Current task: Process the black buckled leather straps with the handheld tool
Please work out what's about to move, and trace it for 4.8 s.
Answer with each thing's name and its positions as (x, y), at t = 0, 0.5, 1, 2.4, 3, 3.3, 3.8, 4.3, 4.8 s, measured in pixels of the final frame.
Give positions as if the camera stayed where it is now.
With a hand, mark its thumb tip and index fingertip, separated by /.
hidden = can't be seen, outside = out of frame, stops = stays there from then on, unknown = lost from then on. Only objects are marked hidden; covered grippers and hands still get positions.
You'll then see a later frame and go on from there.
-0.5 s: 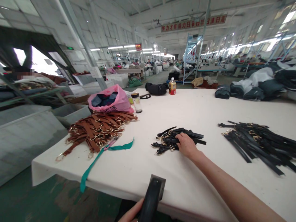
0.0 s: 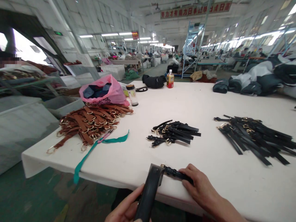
black handheld electric trimmer: hidden (164, 190) (158, 193) (157, 195) (156, 197) stops
right hand: (187, 183)/(179, 178) (183, 180)/(178, 176) (173, 178)/(172, 171) (176, 176)/(174, 177) (176, 175)/(173, 173) (176, 171)/(175, 175) (176, 171)/(174, 171) (176, 170)/(174, 171) (178, 171)/(176, 177)

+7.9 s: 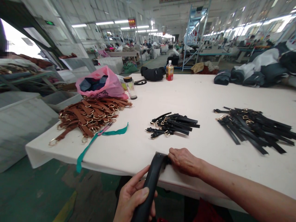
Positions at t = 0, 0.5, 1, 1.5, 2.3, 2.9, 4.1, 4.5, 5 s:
black handheld electric trimmer: (150, 183) (151, 183) (151, 184) (152, 184) (152, 184) (163, 185) (165, 185) (158, 182) (144, 183)
black buckled leather strap: (175, 163) (175, 163) (176, 164) (176, 164) (177, 163) (183, 166) (184, 167) (183, 166) (180, 163)
left hand: (148, 185)/(149, 166) (149, 186)/(150, 166) (150, 187)/(150, 167) (150, 187)/(150, 167) (150, 187)/(150, 167) (162, 195)/(161, 172) (164, 195)/(162, 171) (159, 178)/(157, 161) (143, 189)/(141, 166)
right hand: (173, 159)/(172, 160) (174, 160)/(173, 161) (177, 155)/(176, 156) (174, 159)/(176, 162) (176, 152)/(174, 153) (179, 165)/(178, 165) (181, 167)/(181, 166) (179, 167)/(178, 162) (180, 164)/(178, 161)

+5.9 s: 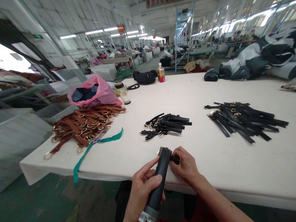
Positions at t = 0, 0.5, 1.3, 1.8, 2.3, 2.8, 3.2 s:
black handheld electric trimmer: (158, 181) (157, 182) (143, 180) (146, 190) (147, 190) (141, 194) (144, 193)
black buckled leather strap: (176, 160) (177, 160) (176, 159) (173, 169) stops
left hand: (161, 174)/(160, 158) (158, 181)/(158, 163) (144, 176)/(141, 160) (143, 198)/(143, 176) (145, 201)/(145, 178) (138, 199)/(140, 177) (142, 200)/(144, 176)
right hand: (173, 160)/(174, 161) (174, 160)/(174, 160) (176, 161)/(173, 159) (170, 171)/(168, 167) (168, 169)/(167, 169) (165, 158)/(166, 160) (164, 155)/(165, 157)

